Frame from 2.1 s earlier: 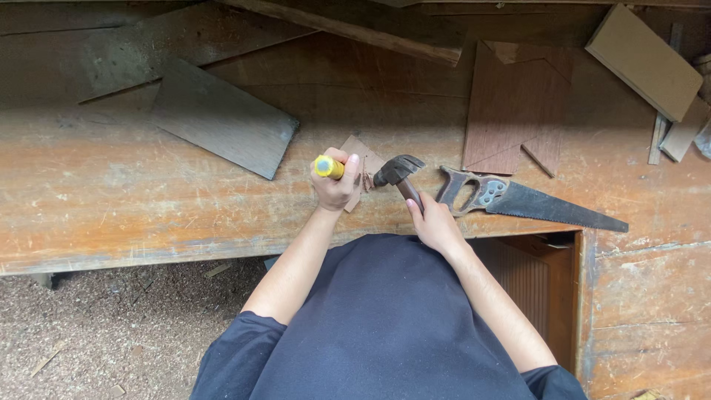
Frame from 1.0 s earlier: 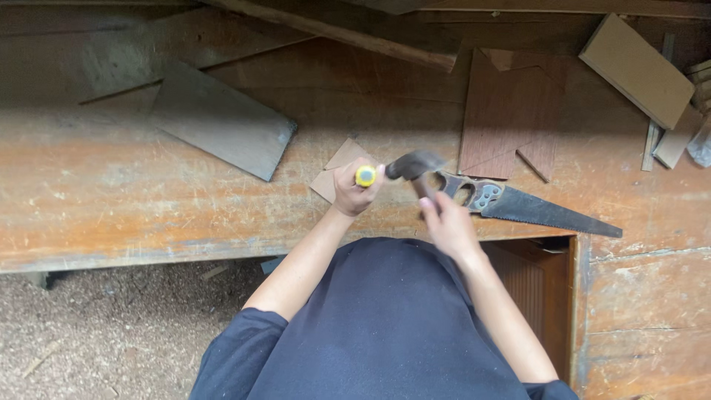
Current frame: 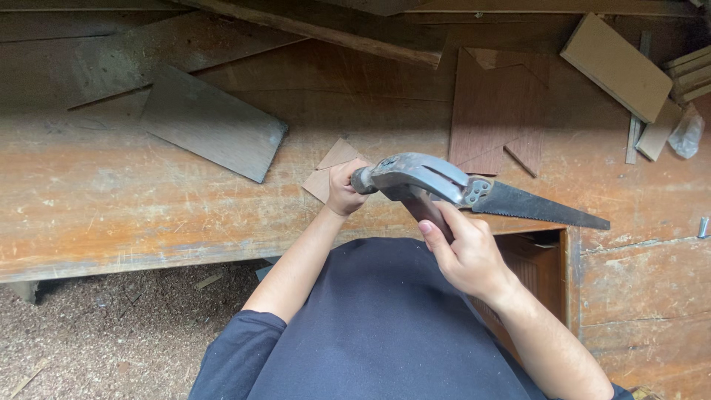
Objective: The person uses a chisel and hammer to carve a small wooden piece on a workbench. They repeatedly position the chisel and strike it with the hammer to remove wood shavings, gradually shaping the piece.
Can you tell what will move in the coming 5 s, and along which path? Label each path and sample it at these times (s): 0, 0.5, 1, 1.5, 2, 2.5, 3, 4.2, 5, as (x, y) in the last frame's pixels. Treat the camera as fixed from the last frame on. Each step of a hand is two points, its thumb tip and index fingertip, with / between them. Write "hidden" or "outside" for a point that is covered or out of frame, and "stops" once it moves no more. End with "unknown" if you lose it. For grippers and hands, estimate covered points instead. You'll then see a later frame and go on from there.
yellow-handled chisel: (353, 181) (354, 175) (356, 174) (358, 177) (349, 192) (351, 173) (326, 149) (338, 153) (365, 171)
claw hammer: (420, 198) (419, 200) (464, 210) (422, 178) (403, 189) (403, 184) (404, 182) stops
small wooden piece: (334, 172) (334, 172) (334, 172) (334, 172) (357, 187) (366, 191) (355, 180) stops
left hand: (379, 176)/(374, 172) (378, 178)/(372, 174) (379, 176)/(376, 170) (378, 176)/(375, 169) (378, 206)/(371, 207) (374, 180)/(368, 181) (334, 130)/(332, 141) (351, 140)/(346, 149) (394, 175)/(381, 179)
right hand: (424, 224)/(423, 206) (421, 223)/(433, 213) (455, 230)/(453, 221) (428, 202)/(432, 188) (409, 205)/(416, 209) (406, 196)/(412, 197) (406, 196)/(412, 197) (407, 191)/(411, 190) (410, 188)/(409, 192)

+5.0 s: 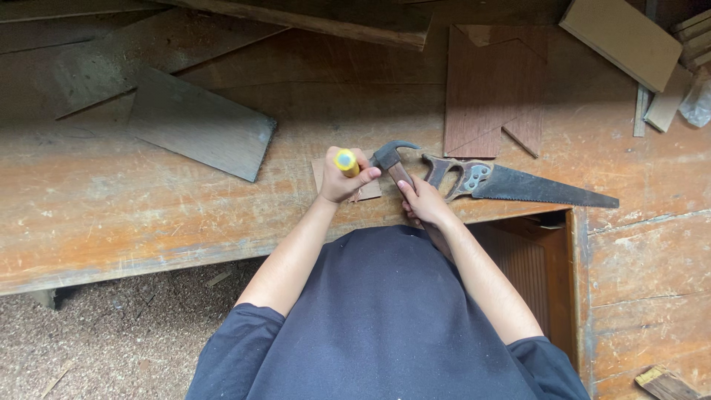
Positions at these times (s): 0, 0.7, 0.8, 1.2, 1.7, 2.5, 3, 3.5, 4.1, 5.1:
yellow-handled chisel: (350, 168) (364, 177) (367, 177) (365, 183) (367, 180) (367, 179) (371, 177) (380, 180) (384, 184) (368, 175)
claw hammer: (399, 172) (432, 156) (493, 153) (421, 194) (428, 199) (427, 209) (442, 202) (445, 210) (446, 193) (432, 203)
left hand: (379, 172)/(367, 175) (389, 172)/(372, 181) (390, 173)/(371, 180) (388, 185)/(386, 177) (385, 183)/(388, 169) (389, 185)/(382, 178) (395, 183)/(383, 182) (398, 192)/(388, 182) (399, 191)/(393, 181) (393, 184)/(383, 177)
right hand: (400, 182)/(400, 185) (427, 179)/(426, 160) (479, 185)/(480, 155) (416, 216)/(427, 195) (415, 219)/(421, 201) (422, 229)/(432, 204) (432, 222)/(438, 203) (461, 249)/(458, 233) (441, 219)/(454, 193) (424, 228)/(432, 199)

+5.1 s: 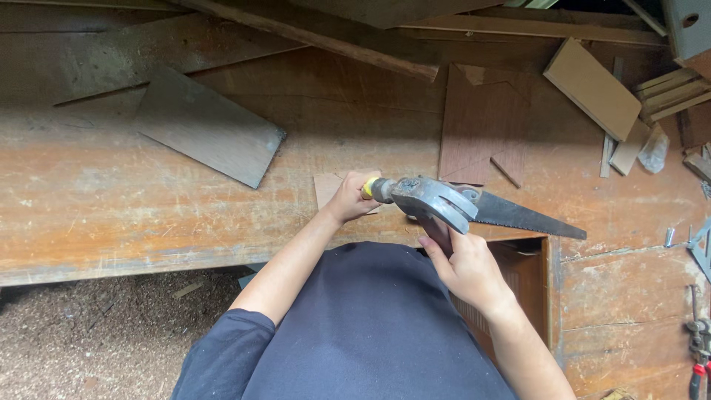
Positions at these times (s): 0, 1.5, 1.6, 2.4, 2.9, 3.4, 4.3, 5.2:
yellow-handled chisel: (368, 189) (324, 155) (321, 152) (343, 160) (353, 167) (366, 184) (352, 172) (367, 191)
claw hammer: (433, 214) (421, 214) (419, 214) (414, 215) (415, 215) (439, 207) (441, 200) (420, 216)
left hand: (390, 199)/(382, 192) (338, 140)/(331, 149) (330, 134)/(324, 145) (364, 153)/(356, 160) (377, 162)/(371, 171) (386, 176)/(375, 181) (379, 182)/(371, 182) (387, 204)/(389, 196)
right hand: (425, 237)/(432, 211) (414, 230)/(417, 230) (412, 232)/(416, 231) (409, 235)/(416, 227) (410, 235)/(418, 227) (437, 231)/(442, 217) (440, 224)/(449, 204) (429, 243)/(436, 221)

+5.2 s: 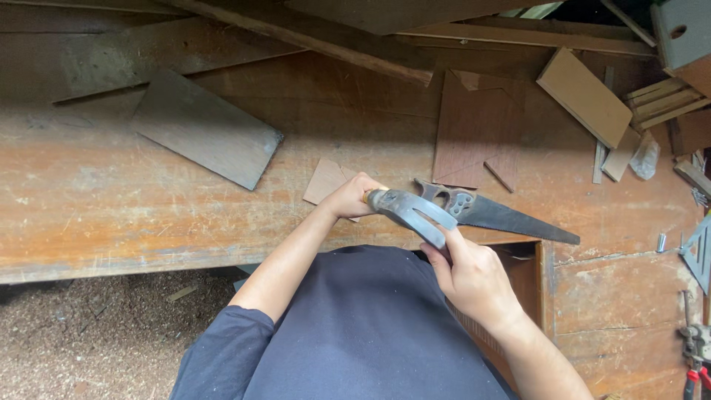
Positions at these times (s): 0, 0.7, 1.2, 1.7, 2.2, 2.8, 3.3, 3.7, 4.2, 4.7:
claw hammer: (422, 222) (516, 239) (433, 212) (447, 215) (428, 220) (454, 220) (453, 233) (430, 227) (607, 303) (442, 219)
right hand: (431, 249)/(437, 227) (497, 257)/(497, 236) (442, 242)/(450, 224) (453, 240)/(463, 217) (439, 249)/(447, 229) (451, 245)/(459, 225) (457, 256)/(453, 242) (428, 253)/(436, 231) (560, 307)/(543, 277) (441, 243)/(448, 225)

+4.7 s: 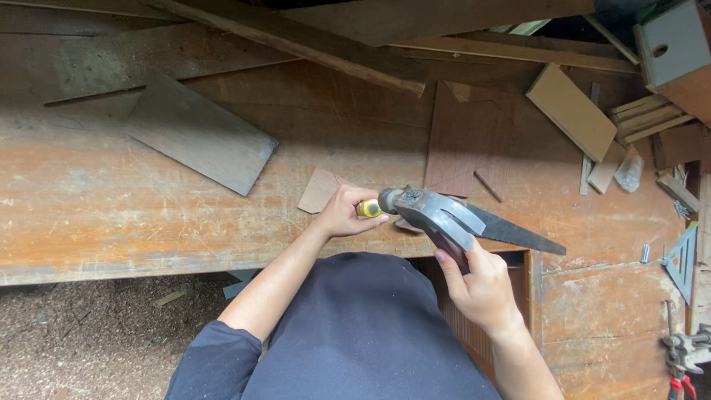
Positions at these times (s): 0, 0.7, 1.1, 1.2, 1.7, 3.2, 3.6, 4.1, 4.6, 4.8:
yellow-handled chisel: (367, 209) (363, 207) (371, 206) (373, 201) (333, 149) (365, 190) (377, 198) (375, 201) (379, 208) (378, 201)
claw hammer: (440, 227) (420, 229) (446, 226) (444, 223) (434, 233) (435, 233) (579, 338) (428, 245) (500, 229) (596, 266)
left hand: (386, 218)/(386, 204) (384, 221)/(383, 210) (387, 216)/(387, 207) (390, 210)/(385, 207) (345, 131)/(339, 134) (388, 192)/(373, 199) (398, 202)/(385, 202) (396, 208)/(387, 204) (398, 210)/(389, 205) (399, 202)/(390, 199)
right hand: (438, 251)/(446, 233) (436, 256)/(440, 244) (438, 249)/(442, 232) (442, 247)/(444, 235) (433, 256)/(436, 263) (432, 260)/(435, 249) (515, 315)/(503, 287) (417, 265)/(424, 249) (493, 251)/(486, 242) (562, 254)/(532, 230)

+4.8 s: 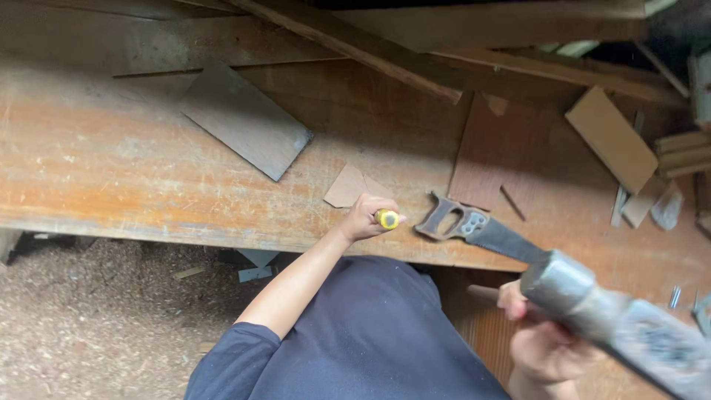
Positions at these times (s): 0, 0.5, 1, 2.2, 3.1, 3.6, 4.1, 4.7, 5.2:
yellow-handled chisel: (384, 219) (381, 216) (385, 216) (389, 207) (385, 209) stops
claw hammer: (589, 322) (434, 255) (498, 240) (592, 297) (444, 237) (430, 237) (431, 232) (425, 239) (448, 255)
left hand: (405, 222)/(396, 218) (404, 218)/(397, 218) (405, 218)/(398, 213) (408, 215)/(399, 212) (403, 220)/(400, 211) (398, 221)/(403, 208) (397, 218)/(405, 204) (394, 220)/(397, 209) (395, 220)/(389, 213)
right hand: (555, 304)/(529, 274) (448, 269)/(443, 242) (490, 255)/(481, 242) (584, 327)/(541, 282) (442, 266)/(440, 259) (429, 262)/(436, 253) (426, 264)/(435, 241) (426, 264)/(432, 252) (451, 285)/(443, 261)

